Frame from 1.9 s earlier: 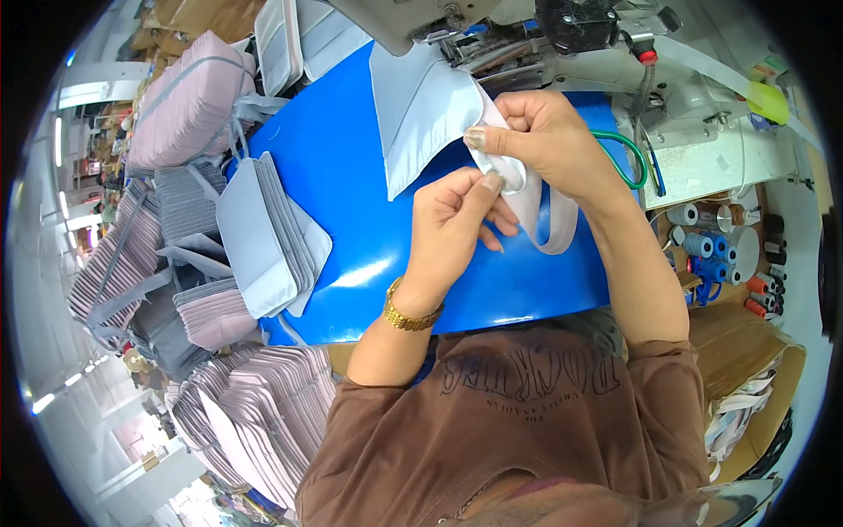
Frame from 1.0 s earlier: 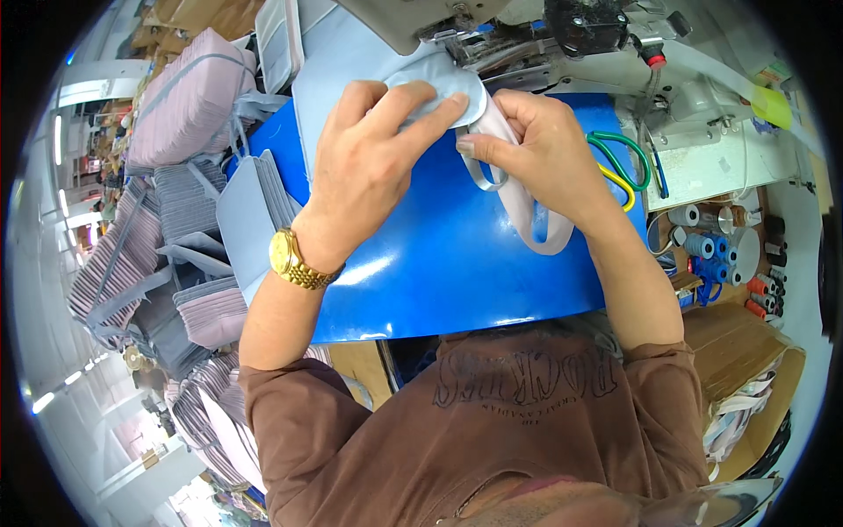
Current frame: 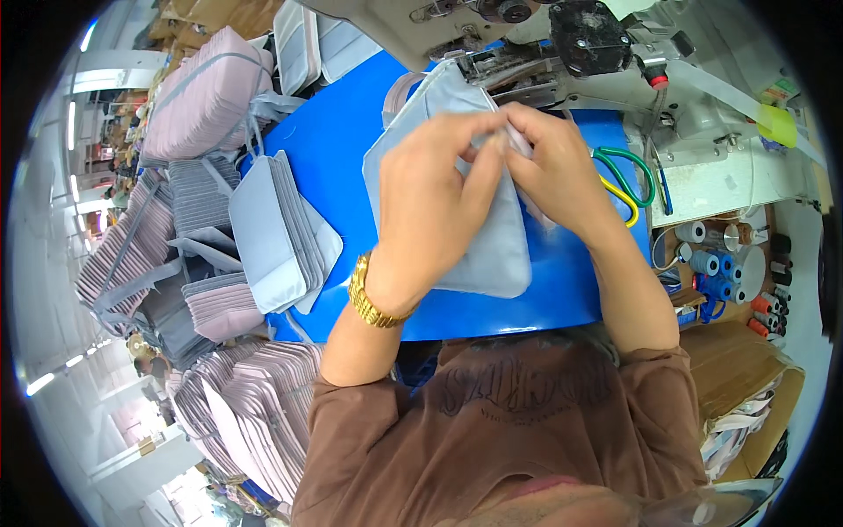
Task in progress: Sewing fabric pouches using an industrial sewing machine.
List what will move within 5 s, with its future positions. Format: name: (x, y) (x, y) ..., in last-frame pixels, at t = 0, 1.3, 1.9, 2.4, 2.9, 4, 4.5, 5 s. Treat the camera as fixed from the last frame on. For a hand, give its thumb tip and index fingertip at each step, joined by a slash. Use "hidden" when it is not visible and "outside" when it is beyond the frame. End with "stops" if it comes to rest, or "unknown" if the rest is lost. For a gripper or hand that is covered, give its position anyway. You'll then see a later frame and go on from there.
grey fabric pouch with pink zipper strip: (481, 217) (402, 83) (345, 188) (461, 203) (451, 208) (359, 81) (413, 268) (443, 174)
left hand: (495, 158)/(496, 133) (408, 136)/(465, 115) (451, 138)/(466, 103) (527, 348)/(525, 295) (476, 343)/(518, 320) (398, 139)/(461, 106) (457, 133)/(466, 113) (481, 271)/(473, 226)
right hand: (489, 147)/(488, 126) (493, 132)/(473, 127) (489, 129)/(475, 119) (495, 148)/(468, 135) (495, 131)/(468, 120) (486, 132)/(474, 120) (487, 120)/(481, 119) (514, 185)/(509, 194)

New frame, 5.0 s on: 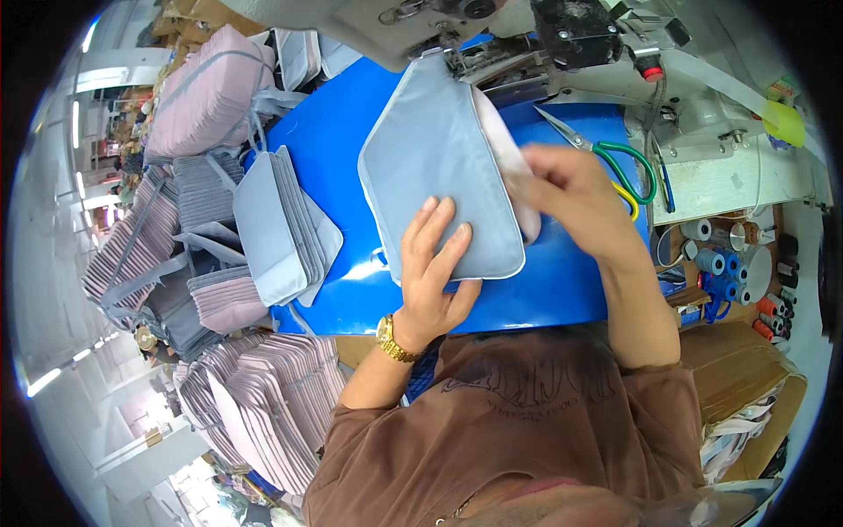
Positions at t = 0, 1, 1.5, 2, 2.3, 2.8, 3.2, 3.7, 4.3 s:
grey fabric pouch with pink zipper strip: (439, 171) (425, 138) (416, 102) (398, 235) (461, 252) (470, 243) (436, 199) (438, 190) (414, 162)
left hand: (478, 268)/(468, 223) (420, 216)/(476, 190) (382, 137)/(452, 118) (413, 132)/(459, 99) (457, 124)/(464, 104) (482, 145)/(472, 103) (365, 157)/(343, 133) (375, 217)/(379, 201) (344, 188)/(350, 175)
right hand: (509, 182)/(505, 192) (507, 209)/(487, 201) (488, 150)/(497, 170) (479, 121)/(495, 143) (482, 120)/(485, 152) (502, 212)/(496, 240) (500, 168)/(469, 189) (605, 88)/(605, 122) (519, 197)/(540, 223)

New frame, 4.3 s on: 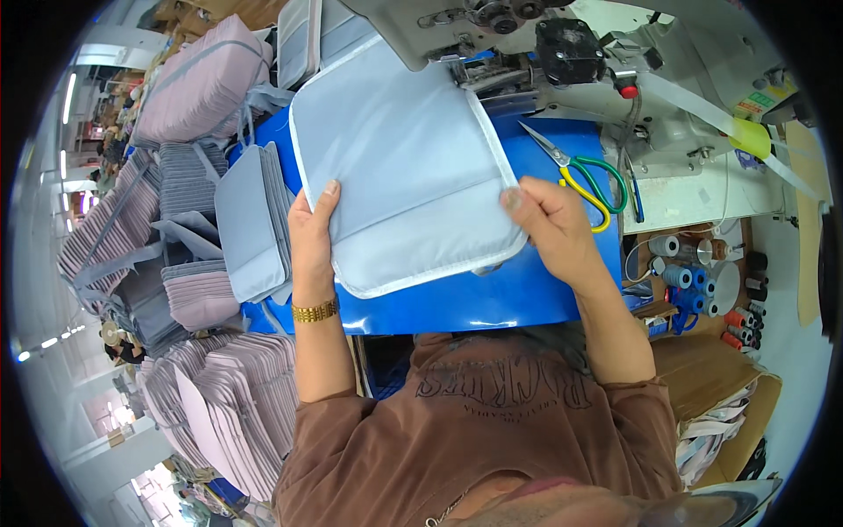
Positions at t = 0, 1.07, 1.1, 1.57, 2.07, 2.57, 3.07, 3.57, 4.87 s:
grey fabric pouch with pink zipper strip: (402, 165) (361, 159) (361, 159) (397, 120) (395, 120) (391, 194) (434, 219) (378, 224) (439, 322)
pink fabric panel: (208, 422) (208, 422) (208, 422) (208, 422) (208, 422) (208, 422) (208, 422) (212, 393) (300, 271)
left hand: (333, 183)/(338, 172) (393, 503)/(418, 492) (414, 516)/(438, 498) (461, 211)/(439, 158) (431, 169)/(449, 138) (446, 253)/(465, 220) (204, 364)/(195, 356) (176, 394)/(183, 401) (406, 288)/(391, 268)

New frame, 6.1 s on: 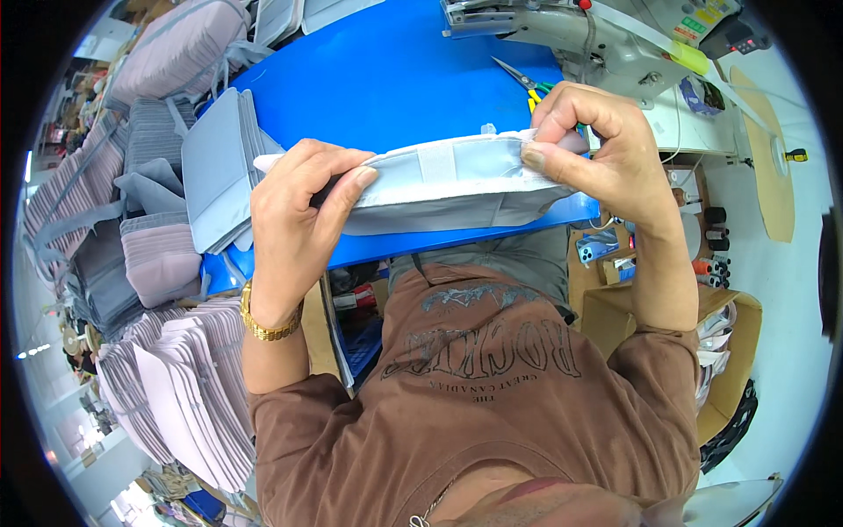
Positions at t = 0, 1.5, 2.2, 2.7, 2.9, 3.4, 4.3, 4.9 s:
grey fabric pouch with pink zipper strip: (448, 184) (452, 102) (429, 91) (403, 60) (411, 47) (404, 42) (400, 32) (363, 40)
pink fabric panel: (270, 163) (568, 126) (513, 129) (474, 74) (460, 55) (454, 46) (452, 53) hidden
left hand: (370, 172)/(366, 160) (423, 26)/(422, 17) (410, 4)/outside outside (394, 1)/outside (413, 52)/(408, 47) (430, 70)/(449, 48) (441, 38)/(443, 26)
right hand: (531, 153)/(553, 150) (473, 59)/(456, 51) (454, 42)/(447, 37) (456, 37)/(449, 37) (455, 34)/(450, 40) (444, 60)/(453, 62) (416, 77)/(414, 100) (423, 56)/(422, 83)

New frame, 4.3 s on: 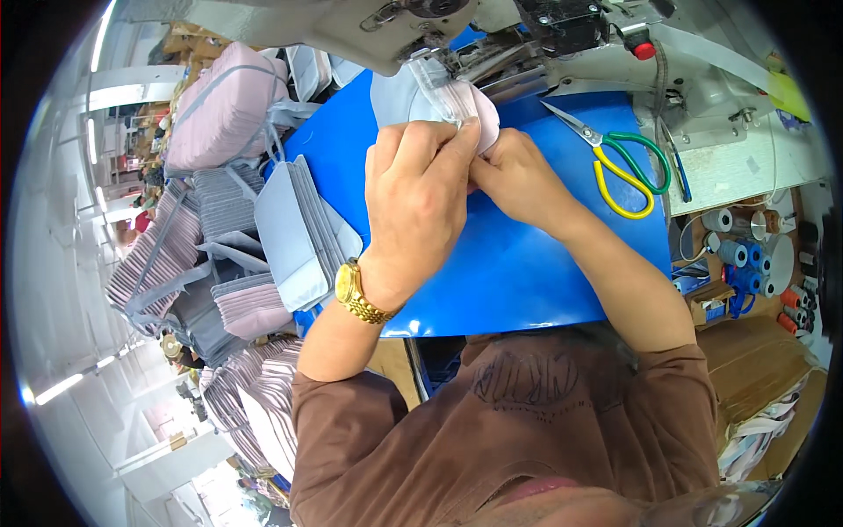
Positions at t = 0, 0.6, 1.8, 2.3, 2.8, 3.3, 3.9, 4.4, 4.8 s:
grey fabric pouch with pink zipper strip: (419, 103) (379, 128) (409, 105) (416, 118) (418, 109) (417, 106) (371, 120) (464, 245) (481, 236)
pink fabric panel: (487, 119) hidden (502, 165) (483, 124) (493, 132) (493, 135) (514, 213) (528, 281) (559, 274)
left hand: (462, 155)/(477, 125) (467, 104)/(464, 90) (486, 140)/(472, 117) (441, 170)/(444, 132) (452, 178)/(465, 137) (464, 176)/(477, 140) (465, 102)/(466, 91) (469, 100)/(460, 90) (465, 112)/(462, 95)
right hand: (455, 151)/(462, 171) (455, 125)/(465, 151) (483, 137)/(497, 160) (467, 152)/(534, 156) (479, 159)/(498, 182) (468, 174)/(477, 189) (446, 129)/(457, 142) (481, 124)/(494, 142) (495, 142)/(494, 126)

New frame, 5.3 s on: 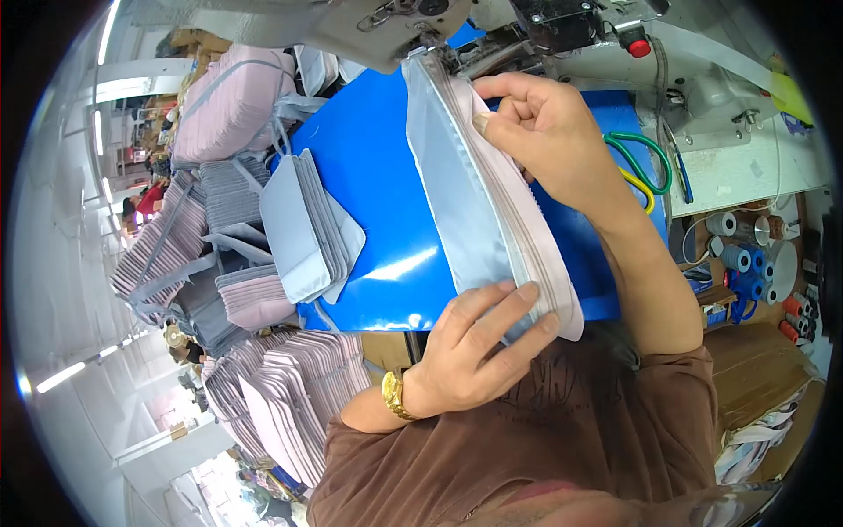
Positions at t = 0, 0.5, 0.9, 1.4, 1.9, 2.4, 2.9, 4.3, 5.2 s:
grey fabric pouch with pink zipper strip: (474, 204) (466, 197) (454, 174) (433, 122) (424, 101) (420, 107) (409, 93) (467, 202) (427, 136)
pink fabric panel: (551, 257) (544, 262) (542, 243) (507, 198) (479, 142) (474, 97) (477, 108) (536, 201) (494, 153)
left hand: (515, 342)/(547, 314) (496, 338)/(518, 316) (496, 293)/(518, 264) (474, 189)/(483, 163) (466, 115)/(462, 88) (439, 149)/(421, 117) (431, 151)/(453, 110) (453, 116)/(463, 90) (493, 200)/(480, 164)
right hand: (484, 124)/(474, 103) (513, 202)/(505, 163) (495, 156)/(482, 121) (485, 134)/(470, 110) (488, 117)/(481, 113) (460, 154)/(443, 126) (452, 134)/(460, 163) (494, 122)/(519, 136) (486, 195)/(499, 214)

